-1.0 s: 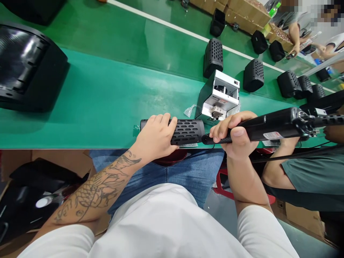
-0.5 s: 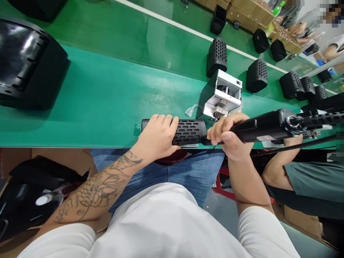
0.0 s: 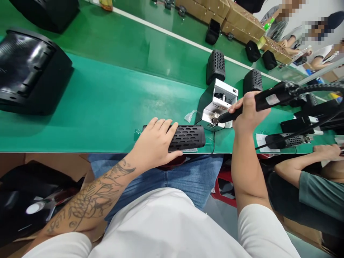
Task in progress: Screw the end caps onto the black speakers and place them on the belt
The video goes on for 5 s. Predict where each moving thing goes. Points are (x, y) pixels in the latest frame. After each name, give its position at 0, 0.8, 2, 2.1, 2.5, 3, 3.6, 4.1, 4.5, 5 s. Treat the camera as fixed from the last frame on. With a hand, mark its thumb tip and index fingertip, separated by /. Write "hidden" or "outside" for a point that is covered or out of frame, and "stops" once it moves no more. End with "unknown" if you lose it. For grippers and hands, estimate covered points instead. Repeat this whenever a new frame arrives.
black electric screwdriver: (259, 101) (235, 142) (222, 137) (224, 135) (260, 100) (267, 135) (180, 147) (175, 143) (200, 132) (216, 125)
black perforated speaker: (174, 136) (173, 137) (173, 138) (171, 138) (175, 139) (176, 138) (170, 139) (168, 140) (155, 122) (148, 33)
left hand: (178, 150)/(176, 124) (160, 154)/(151, 118) (159, 154)/(151, 120) (159, 154)/(150, 120) (159, 154)/(152, 122) (161, 153)/(152, 120) (165, 154)/(156, 120) (166, 154)/(157, 121) (148, 139)/(130, 110) (157, 54)/(134, 38)
right hand: (250, 90)/(247, 98) (201, 147)/(203, 142) (177, 160)/(190, 147) (189, 153)/(198, 142) (249, 87)/(249, 97) (264, 124)/(255, 124) (132, 161)/(154, 147) (117, 171)/(155, 150) unknown

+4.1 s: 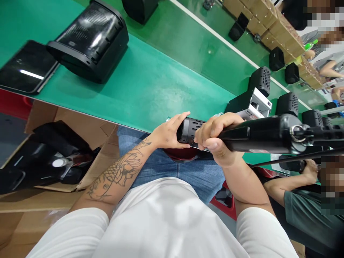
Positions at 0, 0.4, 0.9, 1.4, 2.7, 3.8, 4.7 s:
black electric screwdriver: (252, 135) (256, 132) (260, 130) (254, 126) outside (303, 152) (335, 150)
black perforated speaker: (198, 133) (196, 111) outside (233, 53) stops
black perforated speaker: (140, 8) (140, 8) (140, 8) outside (205, 134) stops
left hand: (189, 146)/(190, 113) (178, 127)/(169, 97) (201, 49)/(185, 30) (152, 15)/outside (183, 142)/(187, 116) stops

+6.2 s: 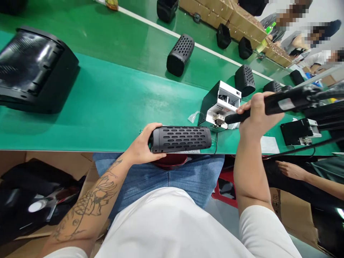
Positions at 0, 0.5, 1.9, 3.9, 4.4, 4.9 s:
black electric screwdriver: (269, 105) (281, 122) (188, 142) (221, 100) (286, 135) (321, 175)
black perforated speaker: (181, 139) (181, 138) (172, 140) (173, 54) stops
black perforated speaker: (21, 6) (21, 6) (21, 6) hidden (85, 26) (183, 137)
right hand: (256, 94)/(256, 102) (265, 109)/(263, 115) (143, 169)/(165, 152) (214, 101)/(211, 104) (269, 131)/(266, 131) (312, 172)/(304, 164)

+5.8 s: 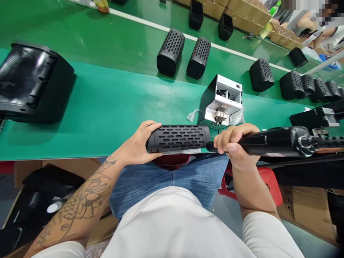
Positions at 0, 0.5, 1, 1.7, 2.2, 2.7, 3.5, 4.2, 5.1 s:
black electric screwdriver: (261, 143) (286, 137) (264, 106) (232, 147) (223, 140) (274, 103) (243, 161) (167, 146) (266, 94)
black perforated speaker: (178, 138) (176, 137) (173, 139) (144, 155) (146, 151) (165, 145) (132, 166) (81, 180) (169, 177)
left hand: (160, 152)/(161, 124) (160, 152)/(156, 124) (163, 153)/(154, 122) (165, 153)/(155, 123) (166, 154)/(156, 122) (164, 153)/(156, 125) (165, 153)/(158, 124) (169, 154)/(161, 125) (166, 173)/(172, 157)
right hand: (224, 144)/(233, 145) (257, 138)/(254, 137) (245, 94)/(249, 101) (192, 153)/(207, 149) (180, 155)/(194, 149) (250, 90)/(252, 96) (202, 165)/(206, 148) (113, 174)/(145, 158) (251, 80)/(250, 91)

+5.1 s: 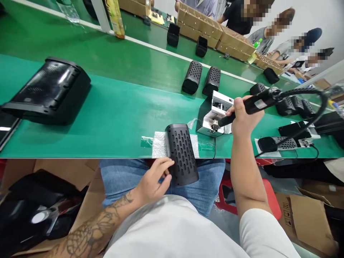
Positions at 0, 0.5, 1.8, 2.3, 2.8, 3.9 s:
black electric screwdriver: (252, 106) (280, 126) (243, 136) (242, 138) (251, 113) (220, 136)
black perforated speaker: (182, 153) (178, 143) stops
left hand: (167, 175)/(174, 159) (175, 154)/(181, 133) (177, 152)/(178, 129) (176, 153)/(179, 129) (169, 148)/(167, 125) (167, 157)/(155, 125)
right hand: (239, 95)/(239, 103) (268, 115)/(264, 119) (211, 139)/(218, 144) (212, 142)/(220, 143) (235, 105)/(239, 110) (185, 144)/(195, 144)

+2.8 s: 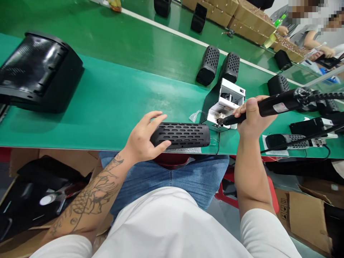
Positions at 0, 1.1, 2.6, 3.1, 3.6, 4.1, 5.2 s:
black electric screwdriver: (266, 107) (231, 136) (262, 108) (240, 119) (182, 149) (188, 143) (266, 107)
black perforated speaker: (180, 135) (177, 136) (181, 139) (181, 139) (175, 140) (174, 139) (159, 43)
left hand: (169, 142)/(167, 117) (166, 151)/(154, 117) (167, 154)/(159, 124) (168, 155)/(160, 125) (170, 155)/(161, 125) (171, 155)/(162, 124) (164, 60)/(145, 38)
right hand: (248, 97)/(250, 103) (186, 144)/(197, 143) (247, 97)/(250, 103) unknown

